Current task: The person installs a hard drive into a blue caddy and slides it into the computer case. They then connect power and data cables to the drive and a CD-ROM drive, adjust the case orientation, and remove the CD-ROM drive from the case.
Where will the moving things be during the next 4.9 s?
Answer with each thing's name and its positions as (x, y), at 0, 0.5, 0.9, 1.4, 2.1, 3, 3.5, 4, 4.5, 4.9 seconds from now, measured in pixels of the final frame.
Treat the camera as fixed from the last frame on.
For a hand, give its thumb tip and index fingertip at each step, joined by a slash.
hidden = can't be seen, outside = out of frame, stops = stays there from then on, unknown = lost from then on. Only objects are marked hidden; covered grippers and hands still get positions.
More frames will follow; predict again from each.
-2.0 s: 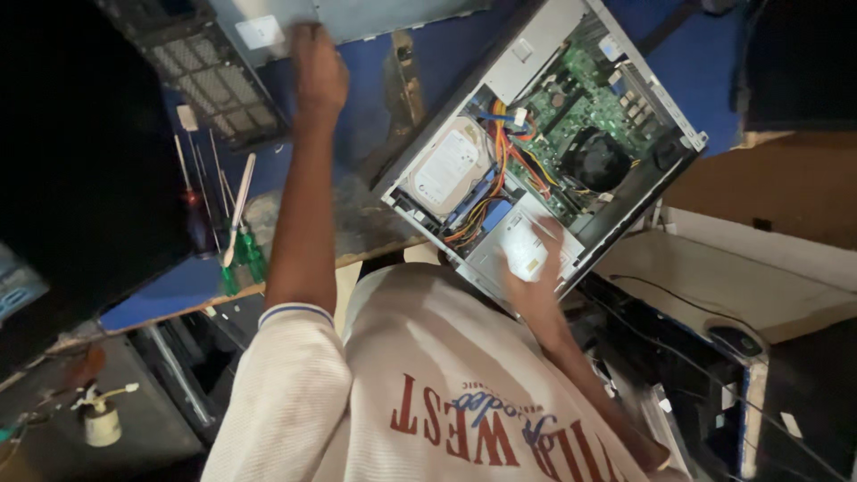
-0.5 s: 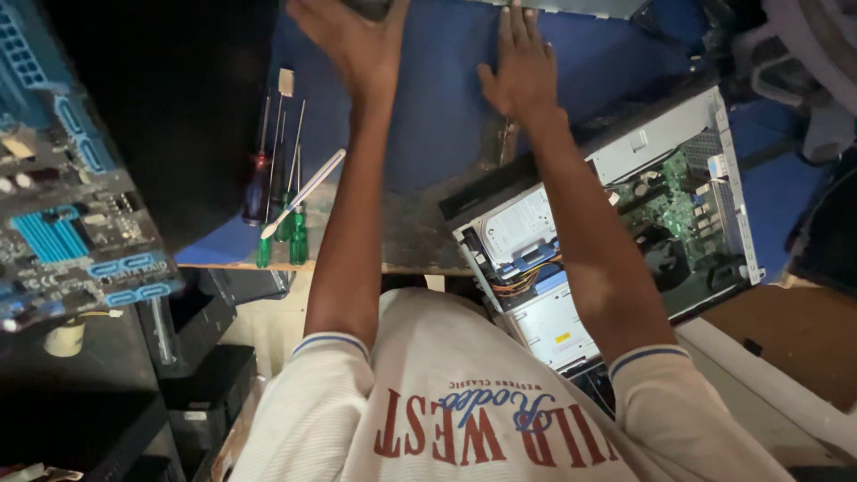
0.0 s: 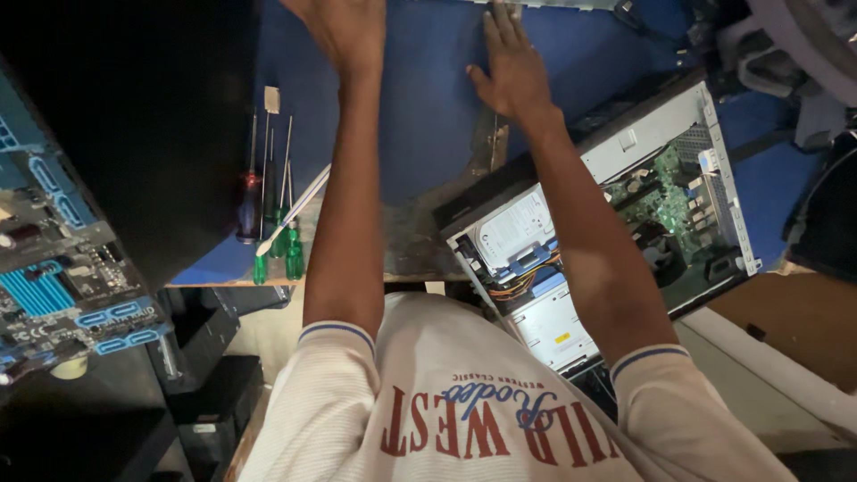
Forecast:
open desktop computer case: (603, 225) (603, 225) (603, 225) (603, 225) (603, 225) (583, 199) (591, 247) (581, 291) (550, 281) (587, 318)
gray metal side panel: (556, 3) (502, 8) (501, 28) (497, 56) (475, 103) stops
black mesh front bezel: (347, 19) (342, 20) (338, 20) (337, 43) (323, 88) stops
right hand: (448, 55)/outside (450, 60)/(467, 10) (452, 68)/(468, 25) (452, 105)/(466, 63) (455, 220)/(460, 196) (574, 303)/(566, 277) (600, 364)/(590, 343) (643, 394)/(628, 376) (665, 354)/(648, 348) (668, 426)/(659, 401)

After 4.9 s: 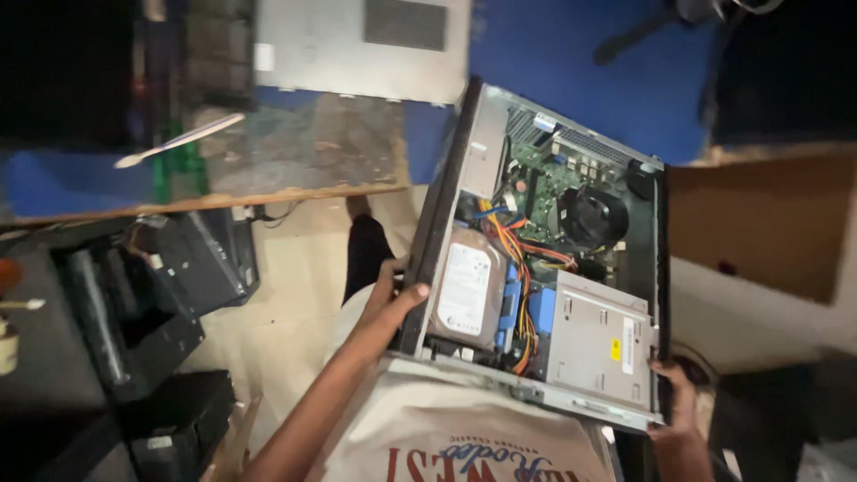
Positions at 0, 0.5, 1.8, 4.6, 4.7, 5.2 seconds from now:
open desktop computer case: (542, 261) (588, 126) (609, 123) (596, 114) stops
gray metal side panel: (362, 43) (362, 43) (362, 43) (366, 16) (368, 15) (375, 20)
white toothbrush: (179, 139) (179, 139) (209, 155) (155, 145) stops
left hand: (419, 288)/(411, 261) (461, 129)/(445, 104) (249, 164)/(247, 147) (300, 111)/(265, 92) (286, 81)/(231, 54) (277, 37)/(259, 71)
right hand: (651, 375)/(641, 353) (621, 236)/(614, 212) (664, 217)/(672, 222) (784, 137)/outside (592, 88)/(641, 68) (458, 48)/(503, 49)

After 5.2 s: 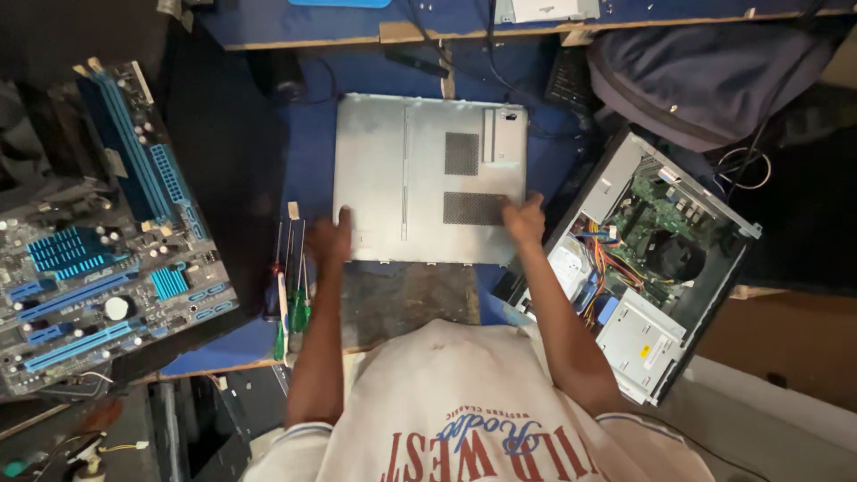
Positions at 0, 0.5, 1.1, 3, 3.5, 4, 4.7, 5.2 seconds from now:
open desktop computer case: (636, 265) (636, 265) (638, 269) (620, 278) (619, 279) (625, 278) (609, 265) (573, 297)
gray metal side panel: (430, 179) (430, 171) (464, 160) hidden hidden (711, 129) stops
left hand: (353, 198)/(335, 221) (372, 219)/(367, 213) (423, 198)/(413, 209) unknown
right hand: (497, 194)/(533, 190) (504, 198)/(528, 199) (514, 259)/(558, 233) (476, 273)/(485, 250) (469, 273)/(482, 248) (476, 279)/(495, 248) (651, 364)/(631, 348) (649, 402)/(628, 395)

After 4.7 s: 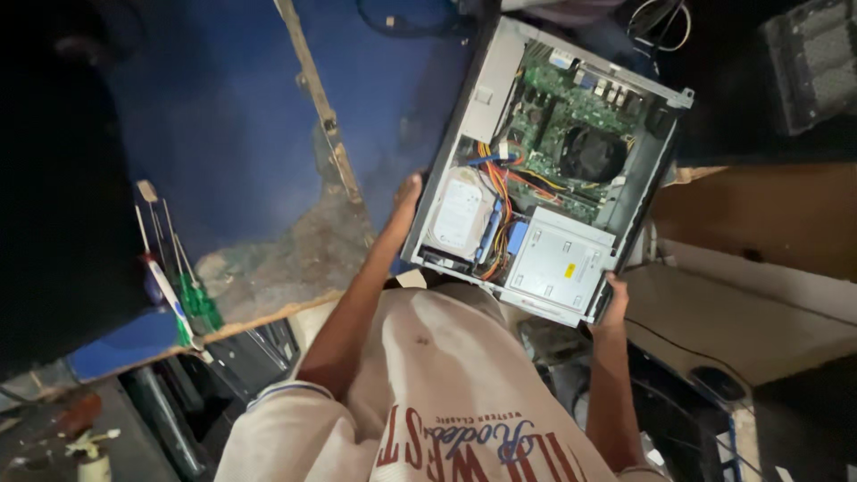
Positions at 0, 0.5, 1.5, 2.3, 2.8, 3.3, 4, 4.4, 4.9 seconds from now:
open desktop computer case: (546, 171) (513, 210) (369, 186) (384, 191) (413, 201) (408, 208) (370, 203) (347, 200) (347, 197)
left hand: (425, 167)/(432, 161) (395, 243)/(392, 218) (169, 280)/(222, 236) (258, 314)/(283, 275) (327, 363)/(302, 294) (321, 365)/(298, 295) (235, 321)/(247, 284) (195, 309)/(216, 273) (187, 304)/(214, 272)
right hand: (614, 265)/(595, 251) (617, 301)/(598, 298) (608, 134)/(550, 120) (633, 182)/(566, 159) (654, 221)/(601, 190) (648, 234)/(595, 199) (606, 213)/(549, 188) (586, 206)/(540, 184) (579, 200)/(529, 181)

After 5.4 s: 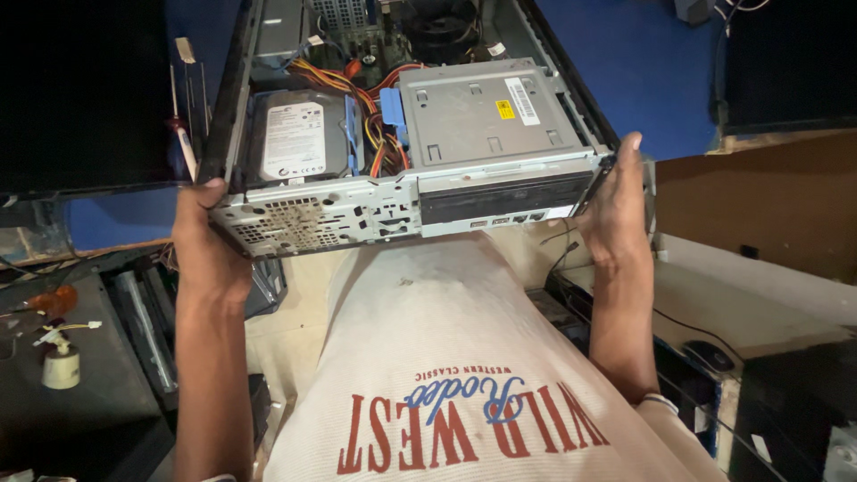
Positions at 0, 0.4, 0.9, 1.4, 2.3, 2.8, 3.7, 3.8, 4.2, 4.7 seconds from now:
open desktop computer case: (402, 96) (400, 96) (398, 95) (403, 95) (405, 120) (425, 131) (425, 122) (431, 122) (439, 123) (453, 120)
left hand: (211, 183)/(240, 157) (209, 184)/(236, 160) (207, 185)/(230, 158) (217, 187)/(238, 156) (249, 232)/(245, 171) (325, 267)/(308, 222) (347, 222)/(313, 189) (357, 212)/(316, 181) (447, 175)/(422, 160) (454, 161)/(435, 160)
right hand: (639, 134)/(578, 121) (631, 156)/(572, 134) (607, 166)/(562, 159) (612, 162)/(563, 160) (610, 184)/(574, 158) (600, 197)/(569, 181) (556, 186)/(539, 171) (548, 177)/(540, 171) (542, 159)/(542, 172) (551, 149)/(553, 149)

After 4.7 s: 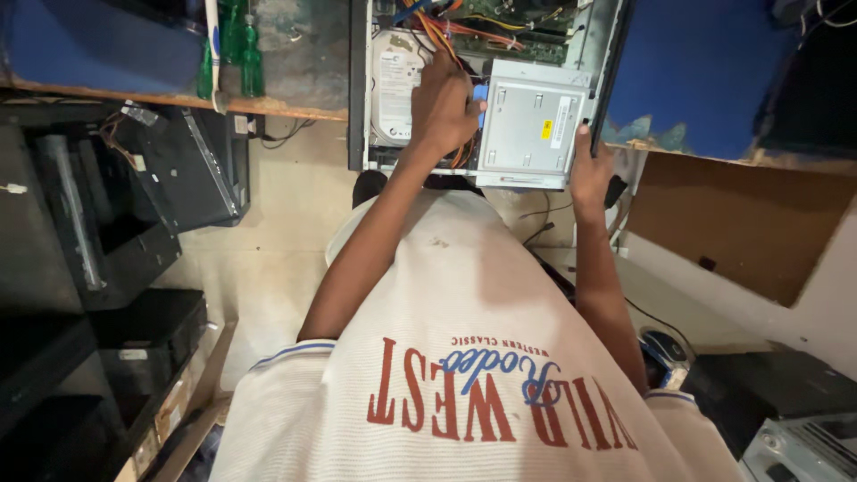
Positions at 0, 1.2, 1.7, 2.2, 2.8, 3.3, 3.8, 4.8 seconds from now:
open desktop computer case: (489, 60) (494, 64) (492, 63) (487, 62) (483, 56) (478, 51) (490, 28) (490, 28)
left hand: (483, 106)/(463, 99) (475, 128)/(471, 114) (505, 111)/(478, 87) (498, 109)/(475, 81) (490, 104)/(473, 99) (482, 103)/(459, 96) (480, 123)/(451, 99) (478, 118)/(458, 115)
right hand: (583, 119)/(578, 122) (600, 108)/(584, 118) (596, 111)/(583, 123) (589, 113)/(584, 117) (584, 108)/(580, 115) (575, 111)/(570, 120) (484, 63)/(484, 65) (480, 71)/(487, 83)

